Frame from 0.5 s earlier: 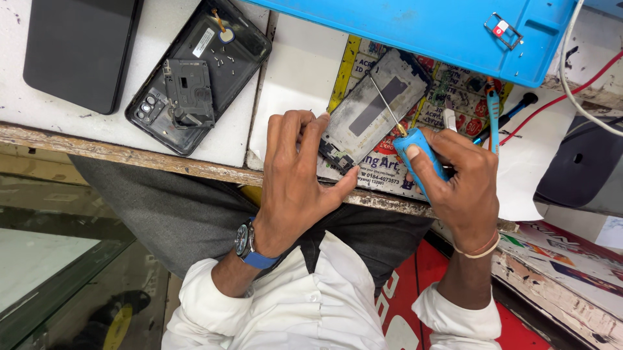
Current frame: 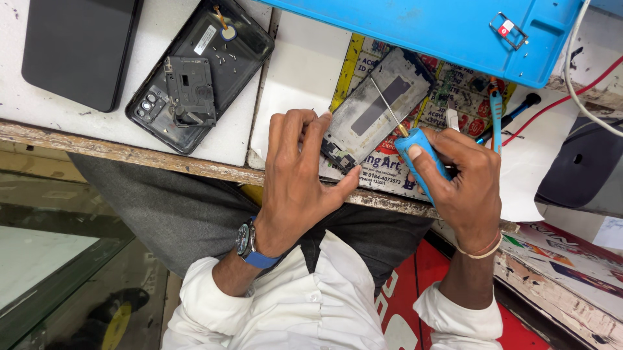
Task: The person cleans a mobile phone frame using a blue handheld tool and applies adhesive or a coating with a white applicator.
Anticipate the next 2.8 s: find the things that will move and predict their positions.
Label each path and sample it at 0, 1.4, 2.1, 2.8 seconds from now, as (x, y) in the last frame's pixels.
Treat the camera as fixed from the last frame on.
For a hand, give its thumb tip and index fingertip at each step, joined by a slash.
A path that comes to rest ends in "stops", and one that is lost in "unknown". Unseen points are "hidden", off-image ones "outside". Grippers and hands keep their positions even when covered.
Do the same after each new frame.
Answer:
blue handheld rotary tool with metal rod: (421, 158) (379, 241) (401, 267) (353, 254)
left hand: (353, 170)/(326, 116) (334, 183)/(346, 191) (143, 140)/(184, 157) (326, 153)/(328, 167)
right hand: (413, 148)/(417, 133) (378, 242)/(362, 219) (421, 267)/(384, 242) (354, 253)/(345, 235)

